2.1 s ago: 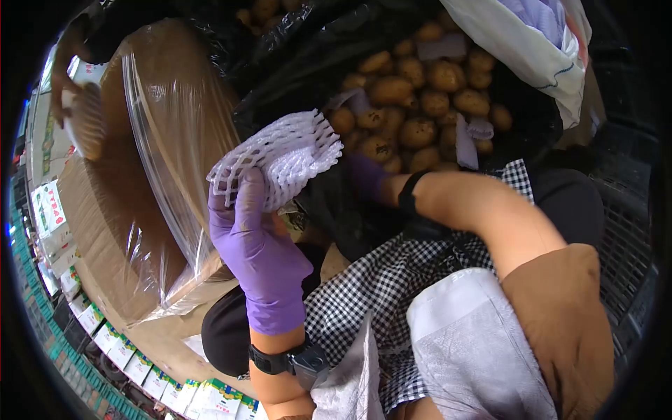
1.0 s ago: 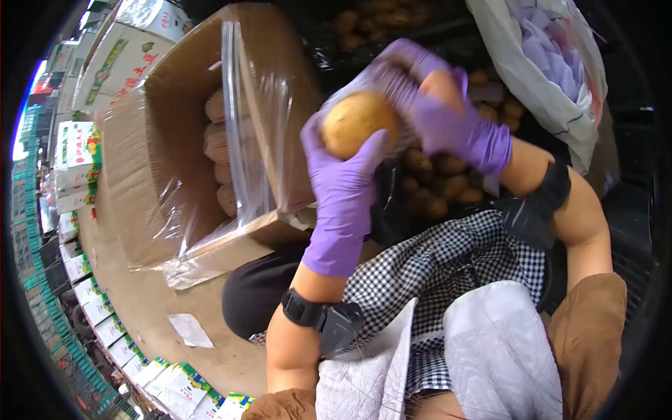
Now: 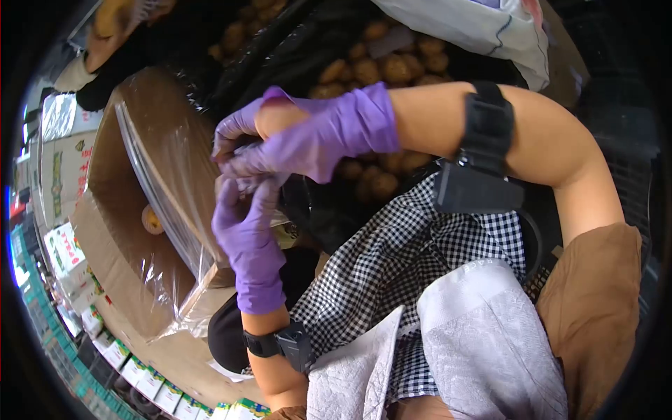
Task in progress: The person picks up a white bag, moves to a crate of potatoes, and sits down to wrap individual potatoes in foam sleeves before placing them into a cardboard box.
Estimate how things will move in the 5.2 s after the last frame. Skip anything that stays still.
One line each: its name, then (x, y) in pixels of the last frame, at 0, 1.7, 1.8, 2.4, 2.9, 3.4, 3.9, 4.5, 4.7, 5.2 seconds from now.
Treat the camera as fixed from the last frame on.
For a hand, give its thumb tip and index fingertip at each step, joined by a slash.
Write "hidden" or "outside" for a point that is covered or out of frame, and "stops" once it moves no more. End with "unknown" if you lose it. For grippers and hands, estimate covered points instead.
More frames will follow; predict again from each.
white foam net sleeve: (248, 174) (292, 100) (283, 163) (140, 195) stops
yellow potato: hidden (300, 148) (278, 160) (139, 197) stops
white foam net sleeve: hidden hidden hidden (308, 171) (230, 198) (248, 128) (269, 92) (154, 217) stops
yellow potato: hidden hidden hidden hidden hidden (332, 115) (288, 142) (153, 216) stops
white foam net sleeve: (391, 42) (391, 42) (391, 42) (391, 42) (391, 42) (391, 42) (387, 46) (383, 51) (385, 46) (309, 195)
left hand: (263, 181)/(252, 170) (254, 181)/(244, 157) (234, 180)/(240, 169) (265, 171)/(240, 146) (194, 180)/(191, 175) (220, 175)/(211, 156) (220, 195)/(209, 166) (173, 201)/(188, 167) (187, 209)/(202, 176) (287, 189)/(255, 159)
right hand: (245, 163)/(227, 150) (268, 129)/(255, 115) (294, 178)/(268, 161) (264, 166)/(245, 147) (295, 158)/(295, 151) (326, 149)/(308, 105) (226, 103)/(231, 105) (396, 62)/(397, 51) (387, 37)/(392, 32) (278, 178)/(265, 159)

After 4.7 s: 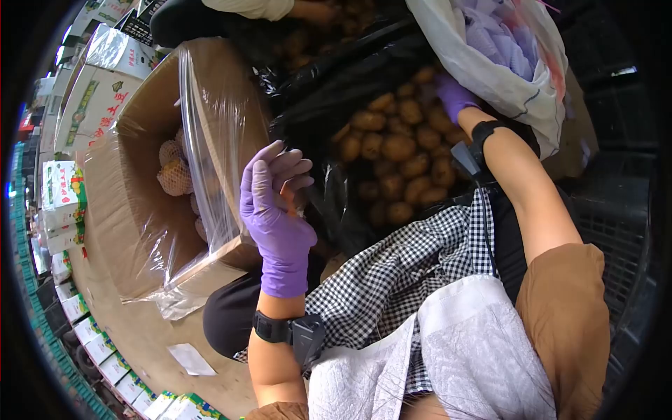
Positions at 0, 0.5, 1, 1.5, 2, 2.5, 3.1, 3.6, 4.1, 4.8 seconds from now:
white foam net sleeve: (430, 92) (349, 203) (333, 175) (305, 138) (262, 134) (258, 151) (328, 128) (574, 75) (536, 221) hidden
large long potato: hidden hidden hidden hidden hidden (366, 159) (369, 174) (468, 83) (520, 227) hidden
left hand: (257, 166)/(277, 145) (351, 179)/(334, 146) (323, 160)/(315, 153) (313, 157)/(294, 142) (283, 158)/(269, 147) (291, 166)/(279, 142) (320, 177)/(350, 143) (499, 132)/(440, 51) (541, 72)/(528, 49) (532, 43)/(522, 23)
right hand: (435, 85)/(440, 82) (353, 165)/(342, 149) (329, 144)/(328, 133) (361, 186)/(361, 179) (361, 179)/(356, 169) (375, 160)/(362, 135) (373, 105)/(367, 80) (465, 113)/(458, 54) (514, 234)/(516, 215) (593, 131)/(597, 114)

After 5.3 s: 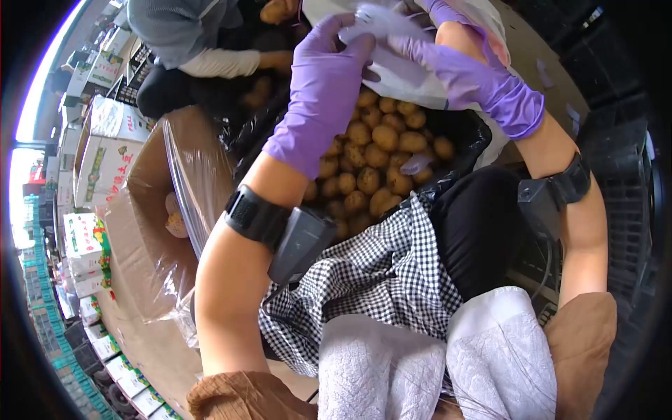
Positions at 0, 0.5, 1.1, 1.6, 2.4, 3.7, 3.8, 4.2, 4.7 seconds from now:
white foam net sleeve: (386, 37) (217, 202) (223, 198) (205, 194) hidden hidden hidden hidden hidden
yellow potato: hidden hidden (313, 163) (227, 201) hidden hidden hidden hidden hidden
white foam net sleeve: hidden hidden hidden hidden (343, 23) (219, 195) (221, 197) (221, 204) (227, 185)
white foam net sleeve: hidden hidden hidden hidden (304, 28) (333, 198) stops
left hand: (372, 39)/(360, 22) (202, 204)/(190, 197) (202, 210)/(212, 201) (199, 229)/(214, 185) (211, 192)/(203, 172) (192, 208)/(196, 199) (192, 208)/(197, 199) (189, 215)/(195, 206) (218, 203)/(219, 195)
right hand: (402, 54)/(382, 34) (326, 158)/(319, 150) (323, 184)/(315, 156) (235, 172)/(219, 182) (345, 37)/(345, 27) (325, 187)/(320, 181) (324, 183)/(319, 178) (331, 186)/(318, 182) (311, 166)/(294, 148)

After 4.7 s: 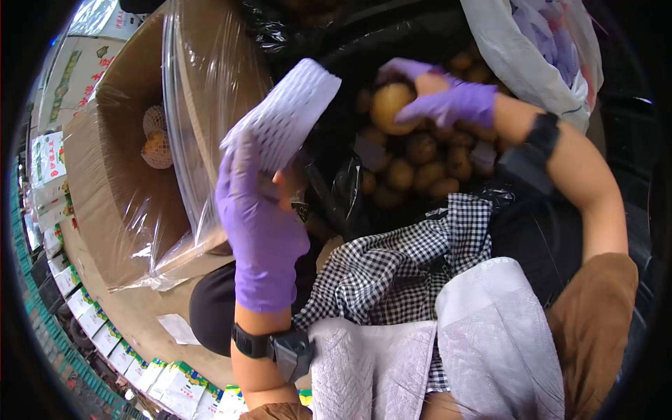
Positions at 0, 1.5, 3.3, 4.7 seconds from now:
white foam net sleeve: (370, 152) (353, 157) (330, 46) hidden
white foam net sleeve: (483, 156) hidden hidden (274, 120)
left hand: (262, 147)/(257, 128) (341, 161)/(327, 141) (317, 184)/(273, 121) (269, 128)/(254, 110)
right hand: (399, 119)/(377, 84) (352, 133)/(336, 121) (330, 70)/(313, 54) (416, 156)/(404, 152)

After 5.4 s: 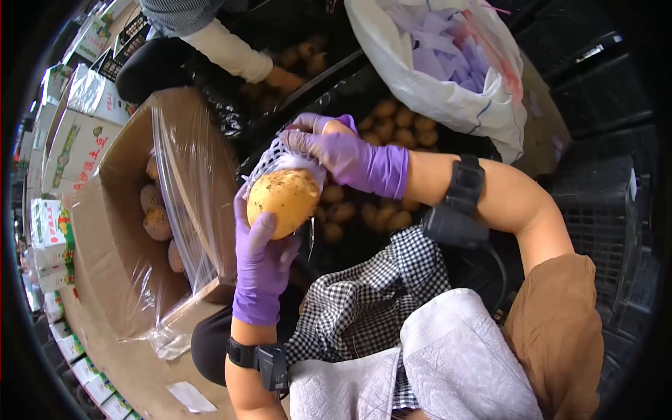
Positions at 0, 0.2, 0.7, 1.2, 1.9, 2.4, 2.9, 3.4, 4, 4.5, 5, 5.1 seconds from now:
white foam net sleeve: (284, 160) (240, 199) hidden hidden hidden hidden hidden hidden hidden hidden hidden hidden
yellow potato: (282, 202) (240, 202) hidden hidden hidden hidden hidden hidden hidden hidden hidden hidden
white foam net sleeve: hidden hidden (434, 54) (338, 229) (362, 239) (346, 238) (342, 239) (264, 209) (235, 221) (288, 234) (137, 224) (146, 228)
yellow potato: hidden hidden hidden hidden hidden hidden hidden hidden (350, 192) (252, 217) (137, 236) (143, 229)
white foam net sleeve: hidden hidden hidden (297, 157) (316, 177) (316, 177) (316, 177) (316, 177) (316, 177) hidden hidden hidden
left hand: (267, 216)/(261, 184) (220, 208)/(214, 194) (220, 196)/(230, 173) (318, 218)/(307, 200) (351, 250)/(349, 240) (347, 262)/(341, 245) (340, 259)/(340, 243) (252, 225)/(251, 216) (233, 235)/(231, 217) (220, 242)/(254, 197) (148, 252)/(169, 222) (173, 233)/(196, 208)
right hand: (284, 168)/(276, 159) (342, 157)/(328, 145) (440, 49)/(441, 38) (326, 212)/(317, 199) (331, 235)/(323, 226) (297, 201)/(291, 196) (315, 214)/(310, 211) (344, 195)/(326, 186) (365, 201)/(345, 181) (270, 166)/(247, 183) (344, 204)/(334, 199) (344, 206)/(336, 199)

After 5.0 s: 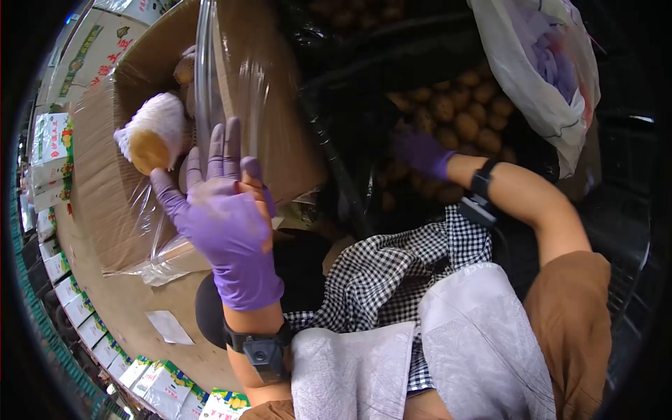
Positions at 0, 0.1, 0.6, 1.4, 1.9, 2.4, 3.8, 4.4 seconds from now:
white foam net sleeve: (155, 124) (168, 131) hidden hidden hidden hidden hidden hidden
yellow potato: (151, 142) (163, 132) hidden hidden hidden hidden hidden hidden
white foam net sleeve: hidden hidden (405, 159) (358, 162) (352, 166) (306, 190) (201, 145) hidden
yellow potato: hidden hidden hidden hidden hidden (404, 175) (228, 125) (287, 70)
left hand: (162, 168)/(202, 129) (212, 143)/(246, 116) (413, 160)/(400, 139) (338, 206)/(333, 186) (331, 196)/(312, 170) (291, 188)/(284, 166) (218, 171)/(241, 134) (465, 224)/(438, 136)
right hand: (400, 157)/(390, 149) (397, 159)/(390, 149) (433, 137)/(422, 116) (388, 298)/(384, 290) (447, 167)/(452, 151) (412, 189)/(413, 167) (511, 66)/(515, 50) (486, 177)/(478, 162)

